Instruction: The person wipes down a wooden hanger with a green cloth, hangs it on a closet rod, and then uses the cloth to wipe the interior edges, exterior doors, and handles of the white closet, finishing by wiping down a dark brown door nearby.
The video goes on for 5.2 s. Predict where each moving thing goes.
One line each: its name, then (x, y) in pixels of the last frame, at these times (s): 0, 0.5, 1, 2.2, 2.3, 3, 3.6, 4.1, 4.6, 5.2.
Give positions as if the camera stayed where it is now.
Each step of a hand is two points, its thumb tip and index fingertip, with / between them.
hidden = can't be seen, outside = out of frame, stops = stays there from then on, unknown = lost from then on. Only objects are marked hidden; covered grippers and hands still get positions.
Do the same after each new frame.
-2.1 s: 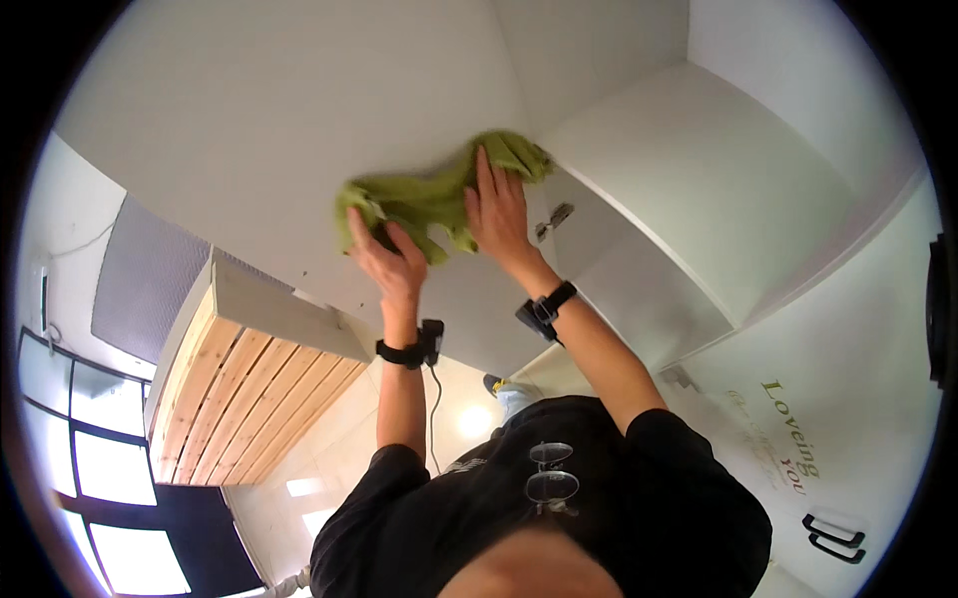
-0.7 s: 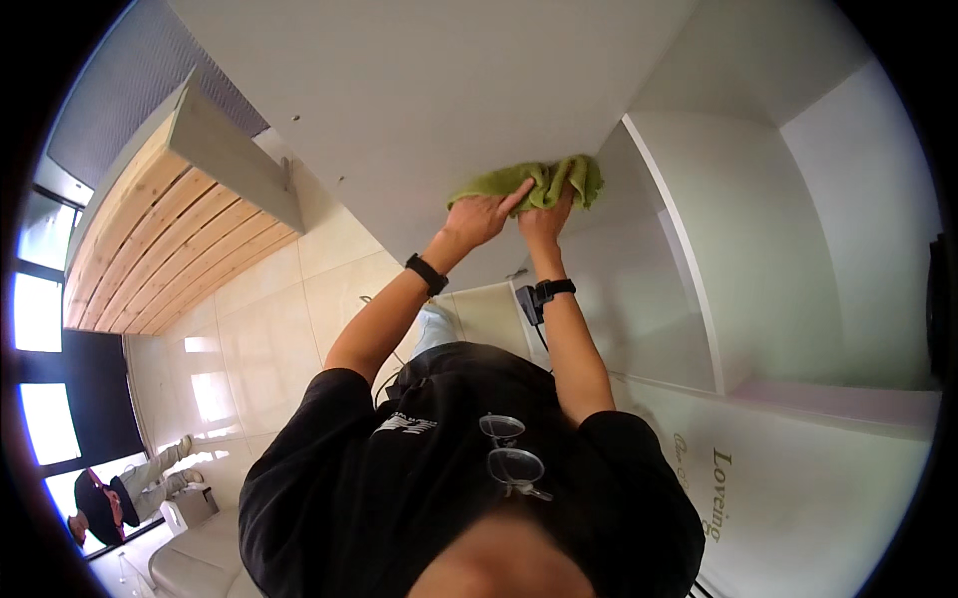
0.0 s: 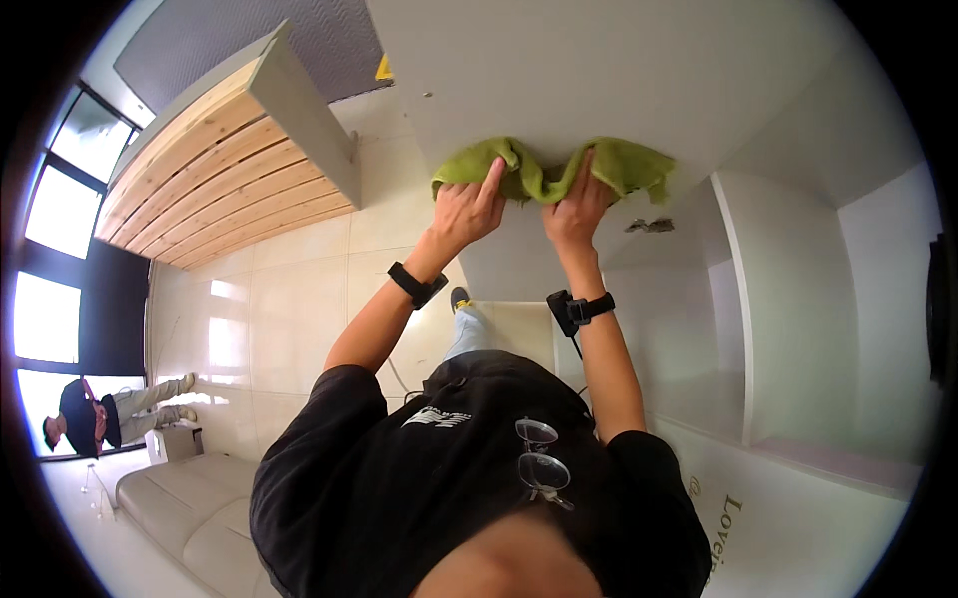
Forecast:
green cloth: (551, 176) (508, 237) (540, 155) (662, 275) (716, 294) (766, 304) (752, 269) (775, 291) (703, 292) (502, 245)
left hand: (496, 191)/(498, 154) (471, 259)/(491, 228) (483, 169)/(497, 120) (631, 193)/(645, 179) (680, 213)/(694, 202) (752, 294)/(771, 277) (742, 254)/(757, 238) (759, 275)/(786, 265) (655, 265)/(692, 269) (437, 179)/(457, 176)
right hand: (552, 180)/(587, 150) (523, 247)/(515, 226) (575, 167)/(593, 122) (711, 316)/(725, 304) (742, 351)/(760, 341) (755, 320)/(779, 326) (728, 292)/(753, 288) (747, 321)/(769, 317) (708, 345)/(749, 325) (592, 358)/(609, 350)

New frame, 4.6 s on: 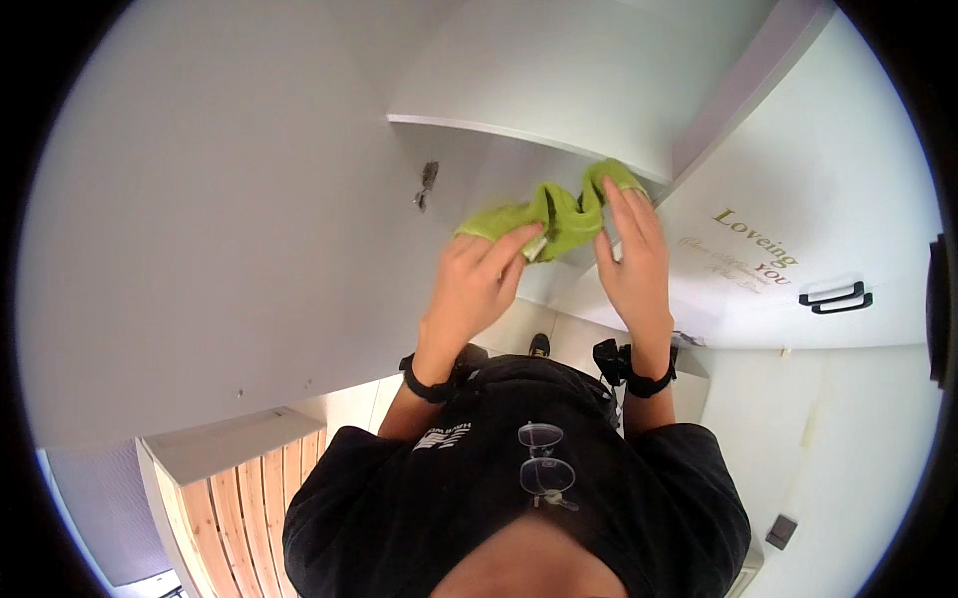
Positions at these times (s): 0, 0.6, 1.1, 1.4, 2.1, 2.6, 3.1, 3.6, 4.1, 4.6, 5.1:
green cloth: (557, 217) (449, 379) (400, 445) (360, 449) (364, 416) (413, 479) (513, 413) (573, 357) (611, 296) (629, 188) (545, 103)
white closet door with cup and cherry print: (232, 232) (232, 232) (232, 232) (232, 232) (252, 126) (383, 271) (508, 170) (540, 68) stops
left hand: (514, 252)/(533, 222) (372, 412)/(379, 401) (293, 445)/(283, 421) (280, 390)/(252, 362) (315, 339)/(319, 316) (442, 417)/(447, 402) (591, 363)/(614, 343) (622, 302)/(645, 278) (631, 243)/(648, 214) (533, 172)/(529, 122) (435, 90)/(384, 39)
right hand: (603, 229)/(604, 185) (568, 330)/(569, 317) (528, 427)/(531, 419) (431, 487)/(438, 479) (379, 463)/(394, 459) (419, 504)/(422, 512) (456, 445)/(462, 456) (509, 379)/(517, 384) (574, 316)/(582, 318) (672, 253)/(708, 249) (650, 133)/(731, 124)

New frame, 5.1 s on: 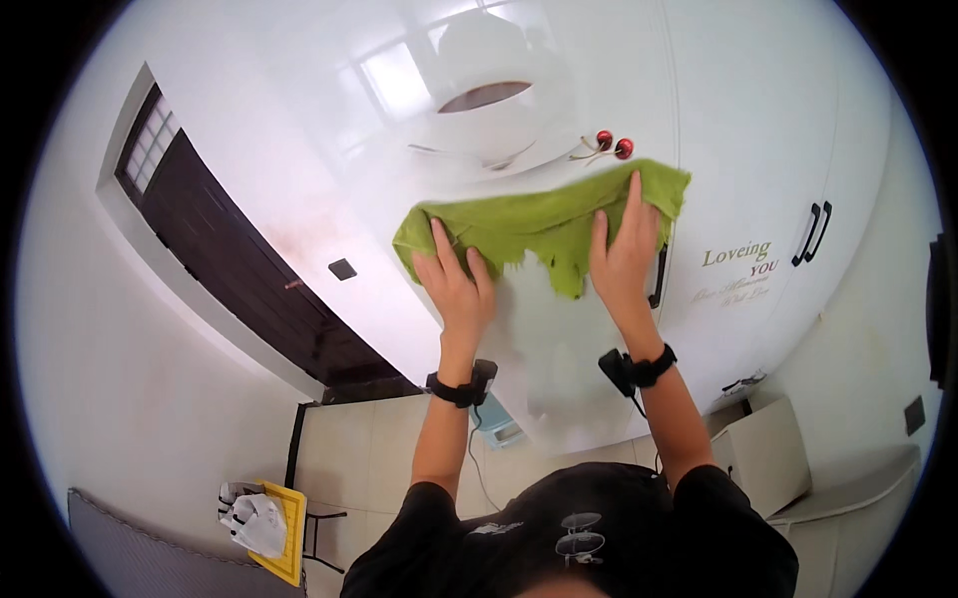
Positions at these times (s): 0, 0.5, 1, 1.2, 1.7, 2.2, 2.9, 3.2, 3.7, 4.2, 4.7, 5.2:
green cloth: (542, 224) (473, 242) (484, 321) (484, 282) (534, 193) (647, 228) (629, 349) (601, 328) (529, 384) (485, 406) (508, 341) (526, 324)
left hand: (474, 247)/(434, 216) (479, 307)/(456, 273) (484, 364)/(477, 332) (455, 309)/(437, 268) (479, 171)/(441, 114) (644, 244)/(640, 193) (627, 366)/(617, 336) (593, 341)/(577, 314) (500, 412)/(494, 381) (407, 415)/(414, 396) (464, 350)/(455, 320) (511, 311)/(508, 276)
right hand: (604, 210)/(636, 171) (460, 264)/(450, 223) (493, 320)/(480, 291) (511, 274)/(502, 235) (606, 229)/(626, 189) (633, 283)/(652, 242) (619, 373)/(625, 346) (607, 358)/(616, 324) (573, 393)/(557, 366) (560, 353)/(559, 337) (538, 345)/(566, 320) (535, 353)/(583, 338)

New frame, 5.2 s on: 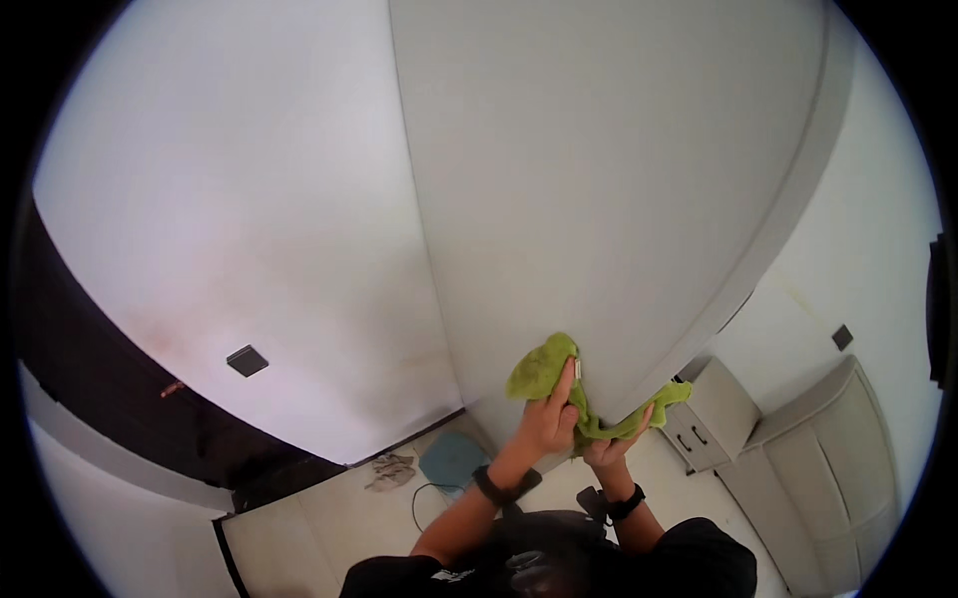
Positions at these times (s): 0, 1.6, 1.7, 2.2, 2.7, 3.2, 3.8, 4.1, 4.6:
green cloth: (587, 404) (594, 282) (586, 266) (513, 309) (642, 341) (622, 413) (559, 255) (493, 331) (668, 294)
left hand: (572, 396)/(563, 353) (568, 225)/(575, 176) (558, 210)/(561, 161) (485, 287)/(476, 250) (635, 336)/(644, 287) (605, 403)/(632, 389) (518, 219)/(503, 167) (479, 305)/(466, 271) (641, 249)/(651, 187)
right hand: (593, 428)/(646, 398) (630, 322)/(684, 330) (618, 309)/(669, 309) (527, 325)/(542, 292) (685, 386)/(725, 383) (651, 440)/(684, 436) (597, 310)/(626, 278) (514, 364)/(524, 331) (703, 376)/(770, 402)

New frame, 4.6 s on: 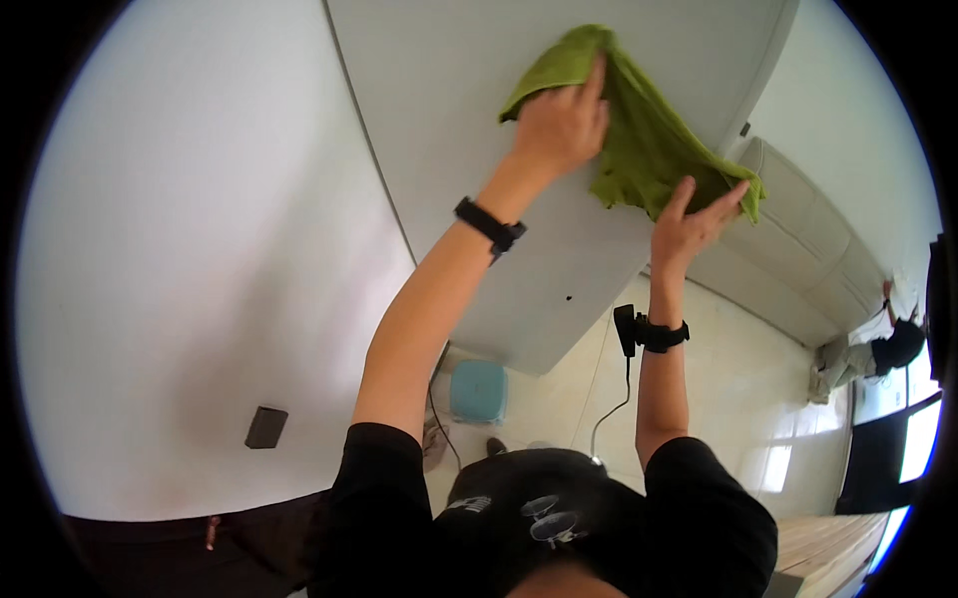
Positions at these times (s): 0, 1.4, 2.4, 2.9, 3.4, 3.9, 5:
green cloth: (636, 132) (615, 217) (593, 217) (591, 197) (571, 250) (533, 267) (544, 394)
left hand: (600, 108)/(595, 60) (609, 208)/(597, 167) (569, 217)/(554, 186) (554, 182)/(531, 145) (519, 248)/(510, 240) (496, 277)/(492, 280) (478, 578)/(450, 567)
right hand: (686, 178)/(738, 177) (666, 239)/(684, 225) (646, 225)/(692, 224) (618, 216)/(650, 192) (586, 242)/(582, 208) (544, 238)/(538, 225) (575, 280)/(554, 261)

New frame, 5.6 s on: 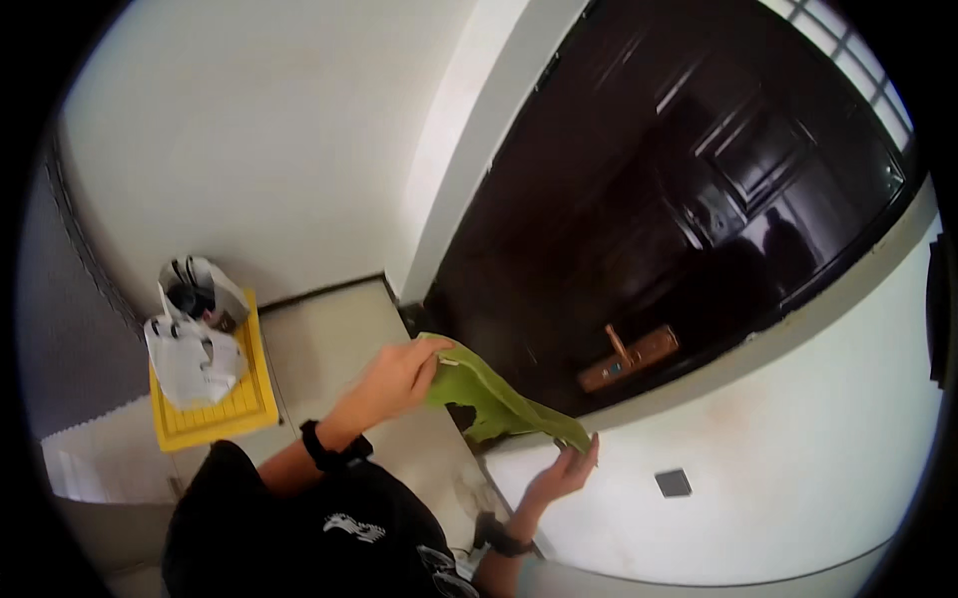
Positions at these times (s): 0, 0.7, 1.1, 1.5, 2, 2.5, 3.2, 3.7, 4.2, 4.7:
green cloth: (497, 401) (550, 207) (593, 124) (620, 80) (630, 76) (739, 148) (743, 295) (744, 260) (734, 226) (695, 168)
left hand: (438, 362)/(454, 345) (496, 174)/(500, 141) (551, 106)/(556, 73) (601, 67)/(601, 40) (616, 77)/(622, 54) (730, 148)/(747, 128) (728, 289)/(752, 279) (736, 244)/(755, 224) (727, 213)/(744, 193) (686, 156)/(699, 135)
right hand: (572, 445)/(595, 432) (596, 262)/(628, 251) (630, 163)/(657, 150) (645, 100)/(662, 80) (636, 80)/(648, 59) (746, 153)/(764, 136) (746, 303)/(766, 295) (757, 278)/(781, 279) (743, 248)/(765, 248) (710, 175)/(733, 165)

